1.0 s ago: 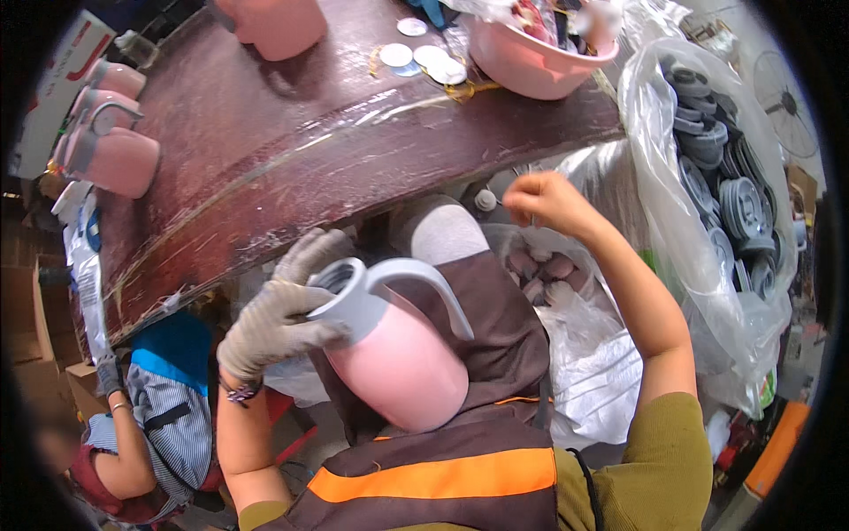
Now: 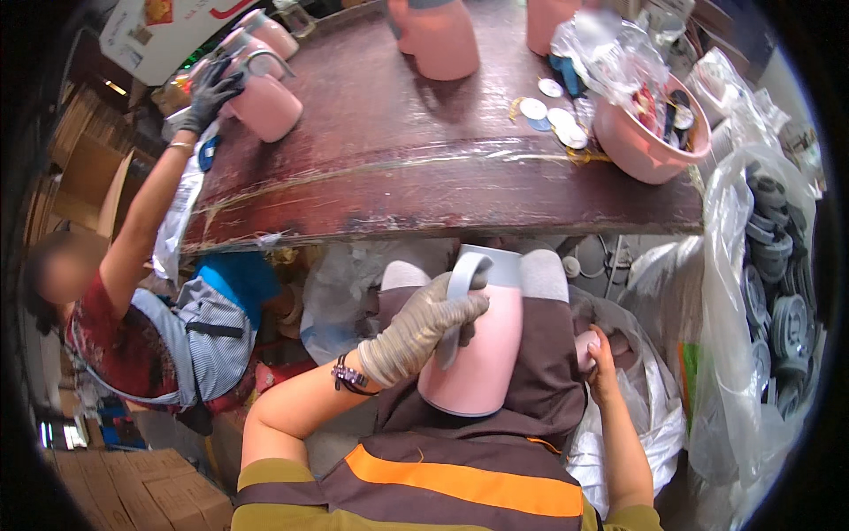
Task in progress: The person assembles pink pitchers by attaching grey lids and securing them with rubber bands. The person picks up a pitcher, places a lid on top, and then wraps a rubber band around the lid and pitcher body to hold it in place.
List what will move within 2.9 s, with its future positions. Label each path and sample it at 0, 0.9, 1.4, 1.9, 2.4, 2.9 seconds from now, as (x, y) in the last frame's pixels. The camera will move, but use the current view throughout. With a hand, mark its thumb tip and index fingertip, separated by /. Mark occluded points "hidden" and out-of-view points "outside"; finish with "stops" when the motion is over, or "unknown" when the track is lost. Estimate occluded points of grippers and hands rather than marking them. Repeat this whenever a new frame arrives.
pink pitcher with grey handle: (474, 335) (471, 363) (475, 361) (452, 381) (448, 380) (483, 358)
pink lid with grey lever: (585, 350) (554, 332) (557, 339) (531, 381) (529, 374) (538, 298)
left hand: (485, 300)/(486, 287) (491, 400)/(500, 370) (484, 399)/(492, 372) (465, 369)/(474, 347) (444, 375)/(449, 352) (491, 365)/(487, 358)
right hand: (593, 347)/(591, 328) (558, 359)/(572, 287) (546, 359)/(558, 302) (521, 420)/(505, 371) (555, 406)/(546, 336) (557, 341)/(570, 298)

